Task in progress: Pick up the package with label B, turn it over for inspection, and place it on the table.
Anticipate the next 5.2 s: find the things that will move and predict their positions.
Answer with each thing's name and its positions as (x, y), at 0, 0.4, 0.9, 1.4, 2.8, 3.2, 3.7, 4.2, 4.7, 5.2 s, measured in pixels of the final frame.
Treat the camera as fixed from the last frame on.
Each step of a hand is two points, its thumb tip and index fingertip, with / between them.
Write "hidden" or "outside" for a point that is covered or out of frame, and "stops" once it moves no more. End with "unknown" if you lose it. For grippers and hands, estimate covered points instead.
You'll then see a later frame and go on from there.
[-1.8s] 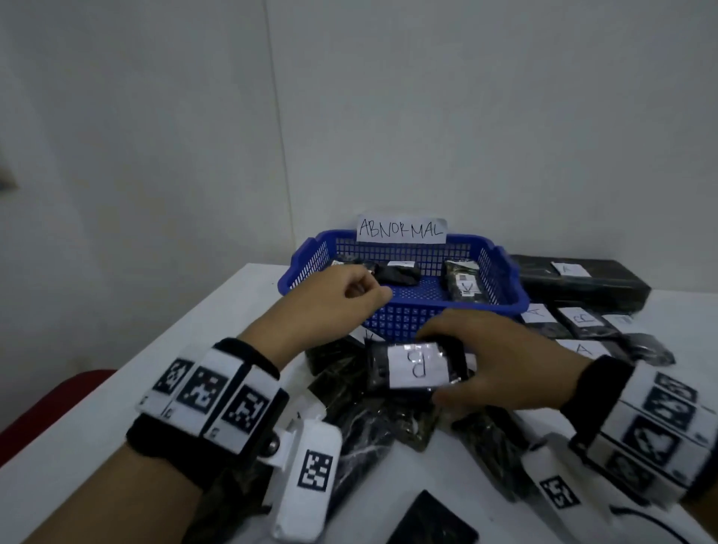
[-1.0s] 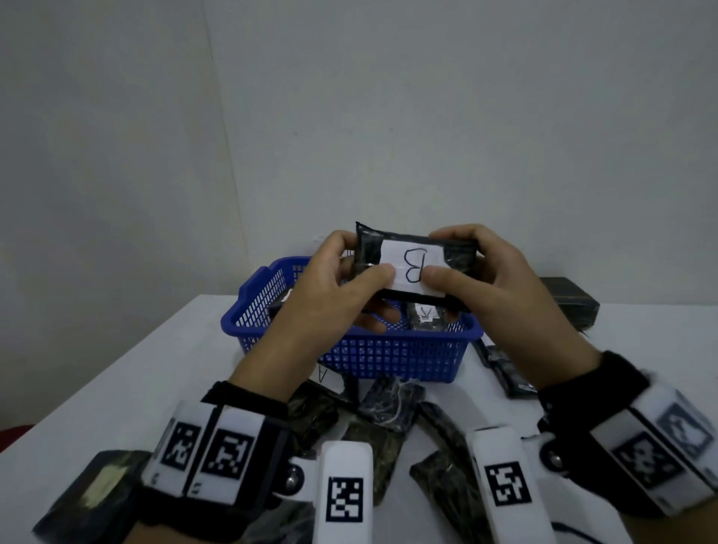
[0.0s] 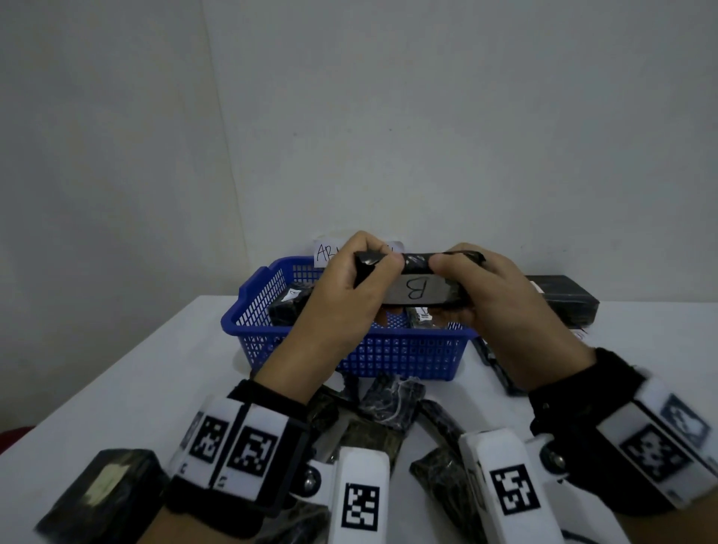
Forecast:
wide dark package with label B: (418, 280) (426, 269) (428, 269) (424, 275) (438, 248) (430, 252) (446, 262) (440, 241) (398, 255) (407, 266)
left hand: (399, 253)/(399, 270) (401, 261)/(400, 251) (410, 274)/(397, 228) (398, 249)/(397, 261) (410, 259)/(399, 248) (418, 249)/(417, 255) (432, 311)/(431, 245) (410, 282)/(420, 220) (395, 241)/(389, 209) (384, 210)/(393, 205)
right hand: (429, 256)/(430, 277) (446, 256)/(438, 240) (436, 262)/(446, 234) (438, 243)/(421, 266) (413, 300)/(452, 190) (409, 320)/(448, 177) (435, 255)/(433, 224) (451, 230)/(411, 236) (410, 335)/(403, 215) (422, 322)/(420, 259)

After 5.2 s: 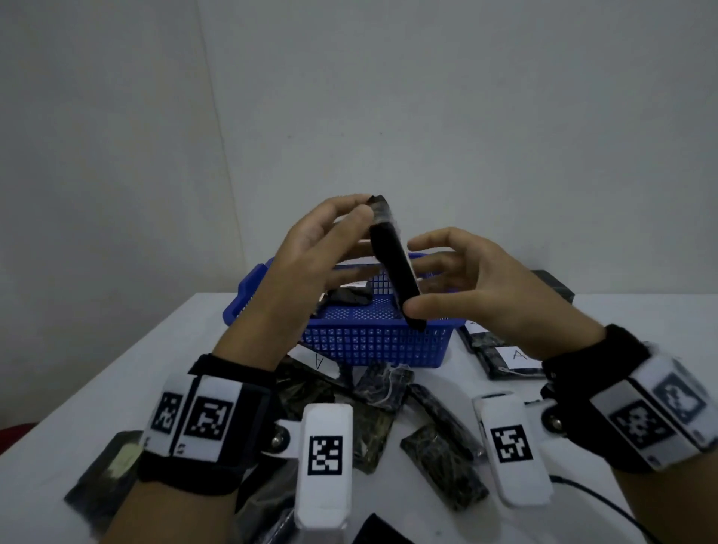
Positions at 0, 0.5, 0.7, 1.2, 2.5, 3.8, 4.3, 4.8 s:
wide dark package with label B: (395, 261) (424, 256) (480, 278) (560, 387) (555, 398) stops
long black package with label B: (379, 532) (379, 532) (379, 532) (379, 532) (347, 421) (446, 204) (439, 217) (448, 197)
left hand: (375, 212)/(383, 208) (393, 246)/(388, 221) (420, 274)/(424, 253) (557, 408)/(543, 373) (324, 450)/(318, 420) (421, 202)/(405, 198) (414, 192)/(405, 206) (435, 221)/(392, 162)
right hand: (409, 310)/(407, 255) (440, 305)/(448, 243) (495, 310)/(494, 254) (560, 411)/(545, 376) (371, 446)/(374, 433) (473, 208)/(496, 205) (465, 194)/(470, 213) (475, 213)/(492, 144)

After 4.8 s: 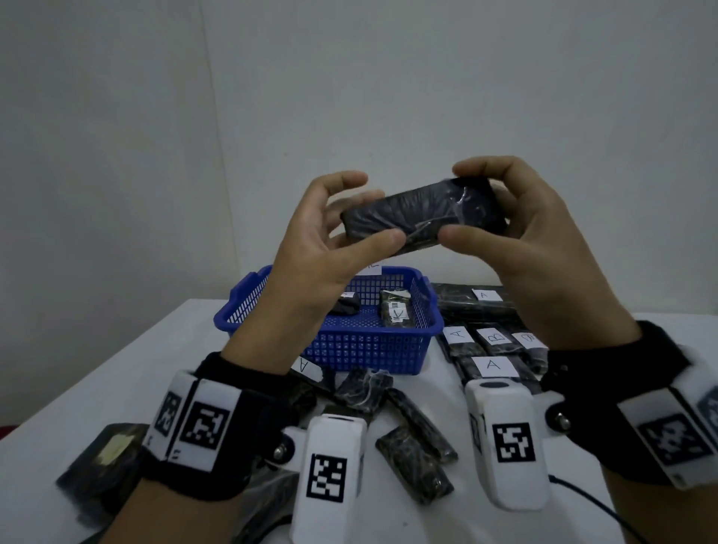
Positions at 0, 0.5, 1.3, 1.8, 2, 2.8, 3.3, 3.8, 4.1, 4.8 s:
long black package with label B: (421, 215) (409, 224) (421, 230) (422, 230) (416, 223) (411, 240) (403, 237) (394, 237) (412, 239) (397, 239)
left hand: (403, 236)/(369, 184) (378, 213)/(378, 209) (386, 221)/(386, 211) (390, 239)/(371, 207) (377, 227)/(366, 215) (384, 244)/(377, 222) (374, 250)/(366, 227) (380, 238)/(364, 192) (402, 254)/(374, 199) (397, 283)/(403, 249)
right hand: (439, 230)/(454, 171) (429, 234)/(452, 192) (430, 257)/(442, 212) (434, 220)/(440, 205) (437, 211)/(413, 221) (427, 242)/(433, 216) (437, 230)/(433, 222) (428, 210)/(421, 211) (418, 228)/(406, 225) (422, 237)/(438, 162)

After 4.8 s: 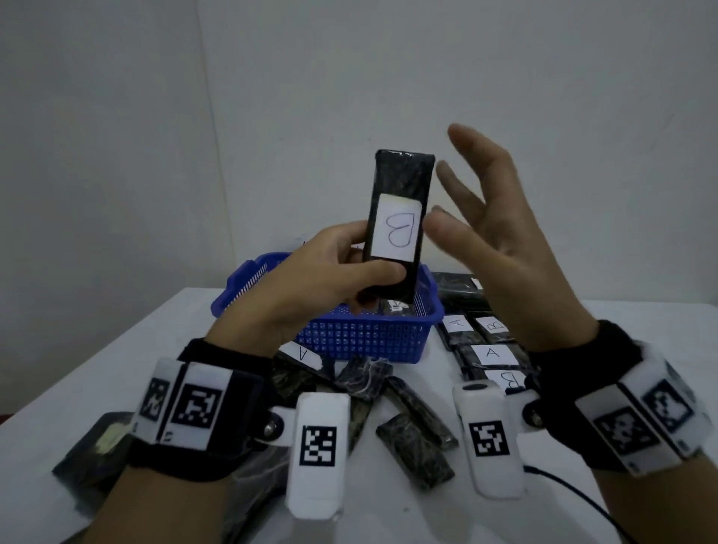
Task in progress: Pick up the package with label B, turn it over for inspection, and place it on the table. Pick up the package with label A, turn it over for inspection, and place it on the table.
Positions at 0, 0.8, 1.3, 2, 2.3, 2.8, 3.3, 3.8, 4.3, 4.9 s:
wide dark package with label B: (504, 379) (504, 379) (504, 379) (504, 379) (504, 379) (504, 379) (504, 379) (525, 384) (506, 379) (506, 379)
long black package with label B: (398, 225) (398, 233) (410, 227) (415, 228) (414, 224) (425, 242) (586, 349) (574, 399) (581, 395) hidden
slim package with label A: (422, 412) (422, 412) (422, 412) (422, 412) (422, 412) (422, 412) (422, 412) (422, 412) (422, 412) (428, 392)
left hand: (399, 269)/(405, 234) (380, 260)/(379, 243) (374, 223)/(373, 201) (368, 221)/(367, 211) (370, 225)/(367, 208) (380, 242)/(371, 210) (537, 312)/(524, 291) (515, 395)/(523, 369) (485, 357)/(478, 332) (375, 392)/(381, 361)
right hand: (427, 220)/(443, 143) (440, 203)/(409, 198) (435, 229)/(428, 233) (439, 224)/(429, 212) (445, 212)/(429, 221) (430, 261)/(446, 225) (574, 361)/(580, 333) (552, 374)/(582, 385) (530, 319)/(532, 311) (418, 389)/(421, 387)

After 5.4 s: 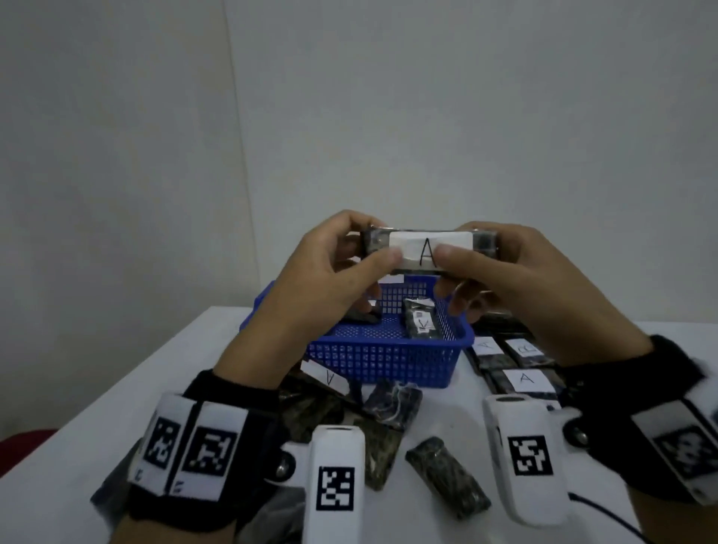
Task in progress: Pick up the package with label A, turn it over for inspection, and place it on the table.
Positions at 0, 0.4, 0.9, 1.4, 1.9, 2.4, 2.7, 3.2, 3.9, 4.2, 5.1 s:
slim package with label A: (432, 250) (453, 244) (439, 252) (443, 252) (443, 261) (445, 261) (454, 251) (467, 266) (442, 272) (449, 269) (442, 262)
left hand: (393, 249)/(390, 240) (434, 240)/(421, 229) (418, 255)/(411, 219) (412, 255)/(407, 250) (423, 253)/(414, 249) (418, 258)/(411, 227) (410, 243)/(426, 234) (424, 242)/(452, 247) (442, 285)/(438, 244) (445, 303)/(447, 251) (411, 255)/(423, 247)
right hand: (440, 250)/(426, 258) (464, 245)/(450, 250) (453, 265)/(448, 237) (462, 255)/(456, 239) (457, 253)/(459, 253) (461, 260)/(467, 232) (478, 243)/(483, 214) (440, 283)/(474, 223) (427, 324)/(459, 195) (451, 257)/(454, 241) (440, 284)/(458, 222)

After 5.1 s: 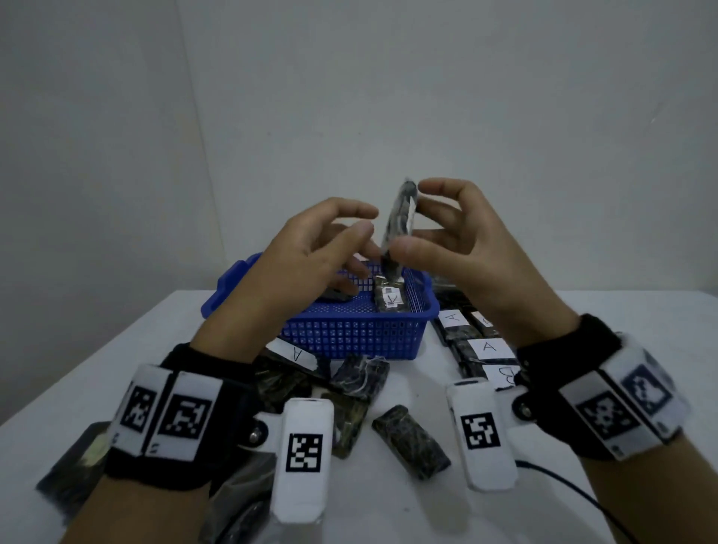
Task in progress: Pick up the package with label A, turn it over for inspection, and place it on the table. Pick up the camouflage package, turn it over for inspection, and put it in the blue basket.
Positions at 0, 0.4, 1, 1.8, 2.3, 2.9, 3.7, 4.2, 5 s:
slim package with label A: (398, 229) (388, 250) (437, 268) (531, 407) (523, 412) hidden hidden hidden hidden
boxy camouflage package with yellowish sticker: (77, 467) (77, 467) (77, 467) hidden hidden hidden outside (307, 240) (401, 215)
left hand: (367, 222)/(380, 215) (386, 247)/(377, 203) (420, 262)/(412, 232) (508, 398)/(488, 372) (509, 396)/(489, 372) (326, 335)/(320, 336) (106, 423)/(102, 382) (300, 225)/(305, 234) (382, 213)/(373, 187)
right hand: (393, 248)/(414, 188) (402, 308)/(377, 208) (445, 307)/(428, 268) (538, 425)/(512, 388) (527, 428)/(507, 387) (341, 376)/(345, 366) (131, 389)/(152, 361) (351, 212)/(335, 232) (401, 214)/(418, 176)

